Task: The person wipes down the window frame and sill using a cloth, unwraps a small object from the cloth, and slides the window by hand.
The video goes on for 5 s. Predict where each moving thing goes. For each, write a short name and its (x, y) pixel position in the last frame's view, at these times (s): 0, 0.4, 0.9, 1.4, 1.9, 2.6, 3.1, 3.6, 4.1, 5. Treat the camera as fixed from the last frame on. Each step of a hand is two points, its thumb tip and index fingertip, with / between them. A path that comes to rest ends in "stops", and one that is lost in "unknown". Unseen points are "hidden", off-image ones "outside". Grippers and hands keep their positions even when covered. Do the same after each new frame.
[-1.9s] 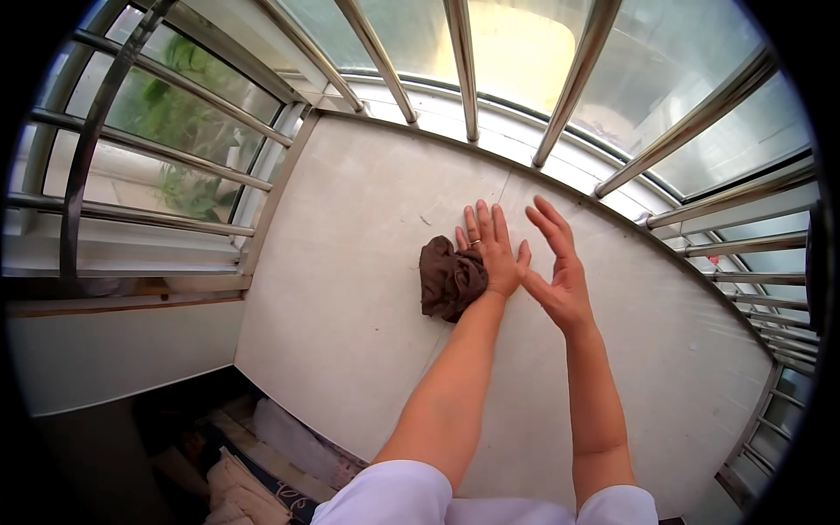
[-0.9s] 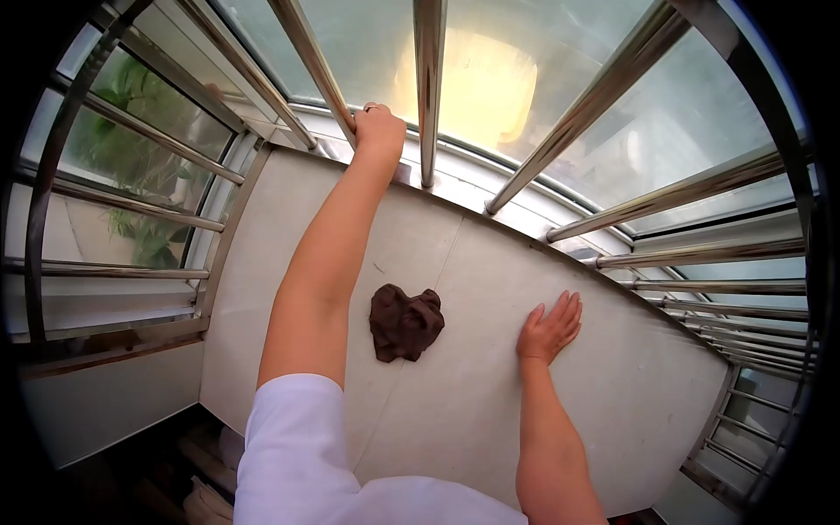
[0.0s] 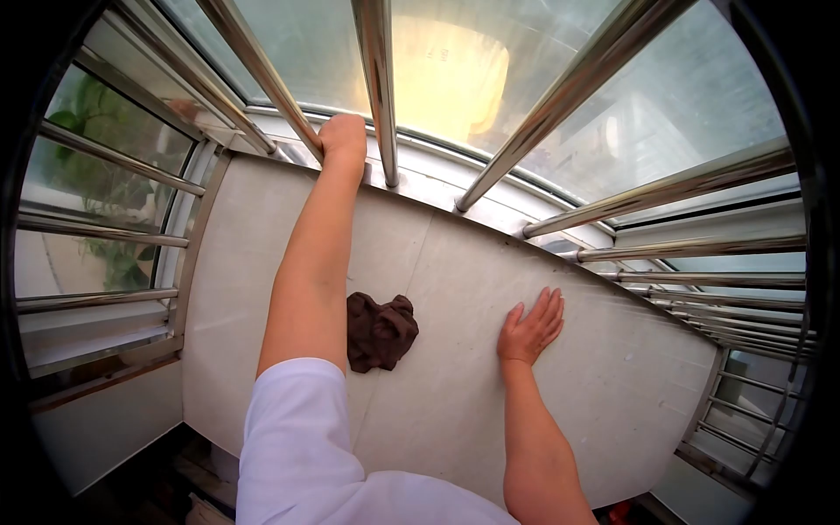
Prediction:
dark brown cloth: (379, 331) (379, 331) (396, 325) (251, 298) (233, 319) (219, 247) (500, 285) (204, 300) (523, 360) (192, 377)
left hand: (348, 132)/(351, 133) (352, 153)/(351, 156) (382, 346)/(395, 319) (187, 306)/(193, 287) (189, 313)/(200, 307) (238, 244)/(205, 248) (494, 311)/(507, 301) (202, 318)/(191, 294) (504, 403)/(522, 396) (200, 388)/(184, 378)
right hand: (521, 306)/(548, 289) (521, 307)/(549, 290) (522, 306)/(549, 290) (524, 304)/(549, 288) (526, 304)/(550, 288) (525, 305)/(551, 289) (524, 306)/(551, 289) (525, 305)/(550, 289) (585, 339)/(592, 319) (597, 467)/(608, 465)

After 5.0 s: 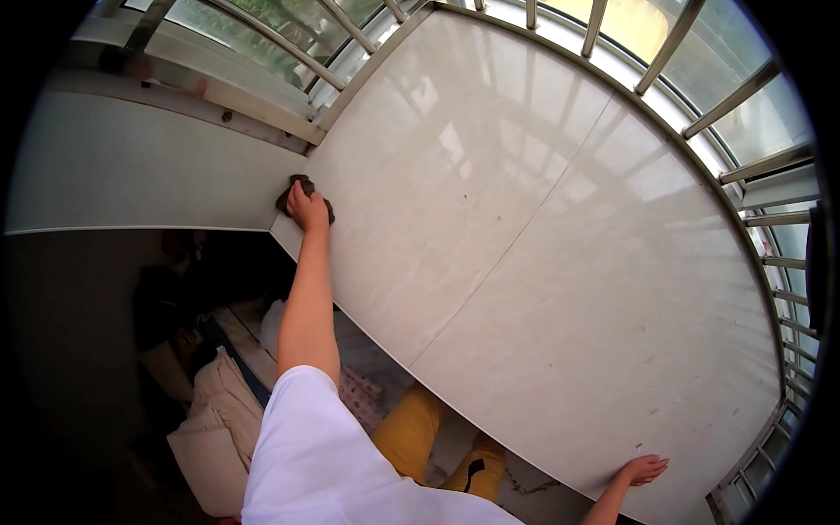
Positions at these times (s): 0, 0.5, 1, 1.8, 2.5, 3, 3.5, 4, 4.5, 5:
dark brown cloth: (302, 194) (662, 343) (350, 250) (686, 435) (530, 101) (708, 193) (743, 396) (636, 199) (716, 415) (498, 387)
left hand: (314, 194)/(299, 180) (651, 359)/(667, 360) (360, 271)/(363, 239) (682, 424)/(700, 424) (549, 112)/(519, 83) (707, 213)/(714, 193) (741, 388)/(748, 393) (632, 216)/(643, 198) (712, 406)/(722, 403) (492, 411)/(505, 394)
right hand: (658, 456)/(667, 460) (658, 457)/(667, 460) (656, 454)/(667, 459) (653, 455)/(667, 458) (697, 425)/(706, 432) (697, 425)/(707, 432) (696, 422)/(707, 430) (699, 421)/(709, 430) (698, 418)/(707, 429) (698, 427)/(706, 426)

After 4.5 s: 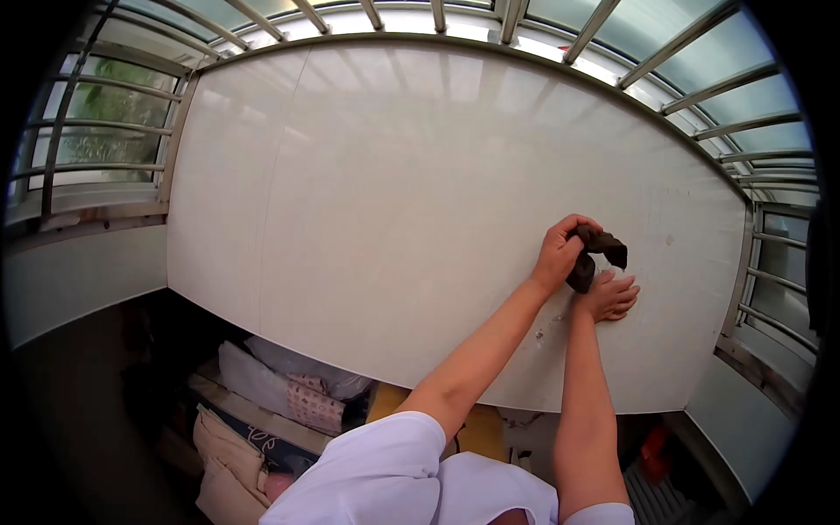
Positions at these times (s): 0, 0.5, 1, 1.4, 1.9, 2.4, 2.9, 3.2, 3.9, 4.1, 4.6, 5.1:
dark brown cloth: (595, 252) (306, 308) (615, 336) (342, 267) (639, 301) (376, 151) (655, 290) (599, 150) (680, 317) (650, 252) (635, 262) (613, 354)
left hand: (579, 244)/(593, 235) (318, 343)/(315, 323) (600, 373)/(614, 364) (351, 283)/(336, 258) (633, 327)/(651, 317) (387, 163)/(379, 144) (660, 297)/(679, 295) (617, 149)/(623, 125) (688, 329)/(702, 328) (668, 284)/(683, 268) (640, 308)/(659, 302) (628, 392)/(646, 380)
right hand: (610, 271)/(633, 278) (613, 281)/(628, 276) (635, 394)/(645, 382) (645, 381)/(654, 374) (645, 382)/(656, 375) (645, 382)/(658, 376) (646, 381)/(660, 375) (644, 381)/(660, 374) (642, 380)/(659, 375) (643, 380)/(658, 376) (638, 399)/(647, 392) (527, 474)/(530, 468)

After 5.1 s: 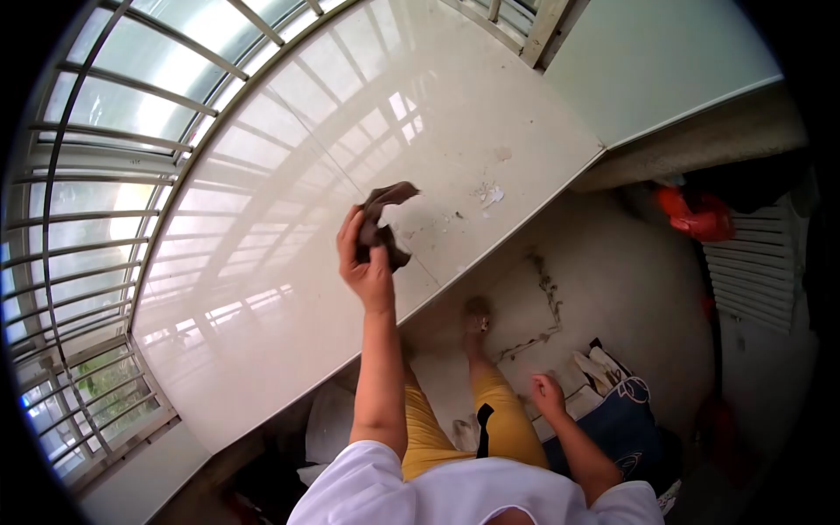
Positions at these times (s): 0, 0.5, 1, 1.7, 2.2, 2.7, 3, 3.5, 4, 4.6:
dark brown cloth: (381, 226) (381, 270) (436, 193) (554, 158) (211, 302) (173, 288) (240, 159) stops
small red object: (194, 138) (194, 138) (194, 138) (194, 138) (194, 138) (194, 138) (194, 138) (194, 138) (161, 149) (118, 245)
left hand: (374, 243)/(361, 216) (402, 281)/(383, 260) (425, 202)/(398, 176) (518, 158)/(520, 129) (205, 311)/(192, 307) (179, 283)/(172, 279) (194, 172)/(188, 164) (205, 145)/(200, 142) (165, 147)/(166, 149) (120, 247)/(122, 247)
right hand: (536, 384)/(534, 376) (528, 401)/(528, 394) (525, 398)/(521, 391) (544, 372)/(541, 368) (334, 183)/(331, 158) (302, 138)/(315, 113) (303, 139)/(313, 112) (303, 139)/(314, 111) (302, 141)/(313, 112) (223, 178)/(234, 164)

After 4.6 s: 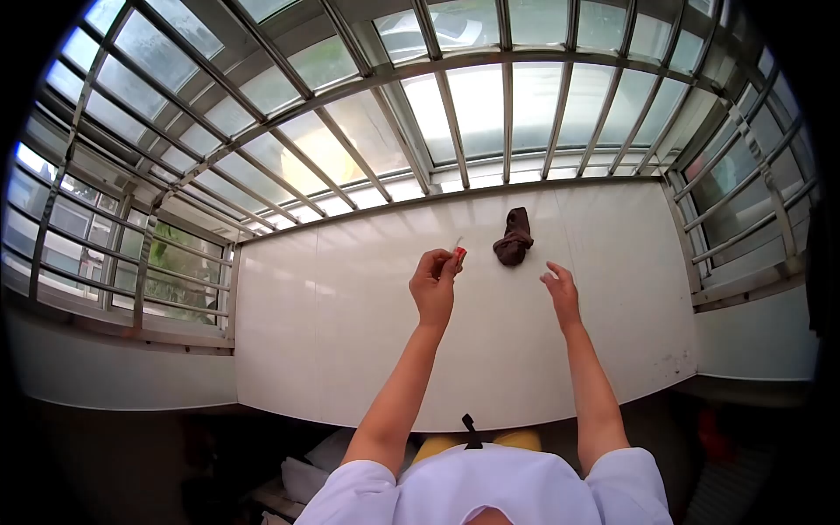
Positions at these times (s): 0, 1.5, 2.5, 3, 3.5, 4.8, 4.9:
small red object: (458, 253) (505, 276) (530, 265) (649, 241) (644, 249) outside outside
sliding window panel: (440, 20) (440, 20) (440, 20) (440, 20) (440, 20) outside outside
left hand: (456, 255)/(454, 256) (477, 307)/(476, 306) (515, 314)/(506, 298) (514, 357)/(512, 346) (549, 353)/(549, 343) outside/(336, 3) outside/(335, 2)
right hand: (548, 275)/(548, 265) (498, 268)/(491, 273) (530, 254)/(536, 260) (651, 242)/(636, 238) (641, 257)/(626, 245) outside/(474, 2) outside

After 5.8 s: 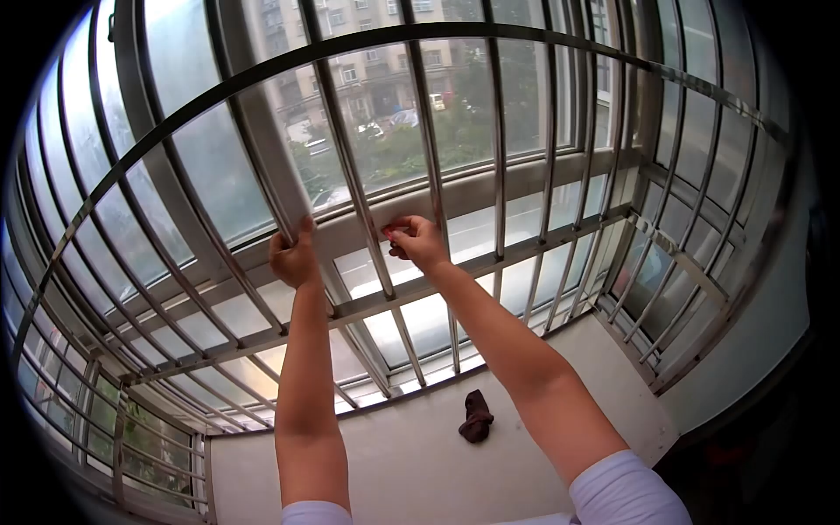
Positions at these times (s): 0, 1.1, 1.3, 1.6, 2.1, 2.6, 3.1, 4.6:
sliding window panel: (413, 92) (412, 28) (408, 31) (391, 66) (374, 81) (379, 81) (398, 76) (429, 27)
left hand: (308, 217)/(298, 232) (309, 227)/(285, 243) (312, 232)/(288, 243) (309, 238)/(286, 242) (310, 250)/(290, 240) (307, 251)/(290, 243) (307, 251)/(293, 240) (309, 248)/(297, 243)
right hand: (390, 231)/(389, 227) (382, 218)/(377, 221) (382, 218)/(377, 221) (383, 221)/(379, 222) (399, 223)/(398, 222) (401, 213)/(405, 215) (416, 235)/(435, 220) (441, 199)/(440, 217)

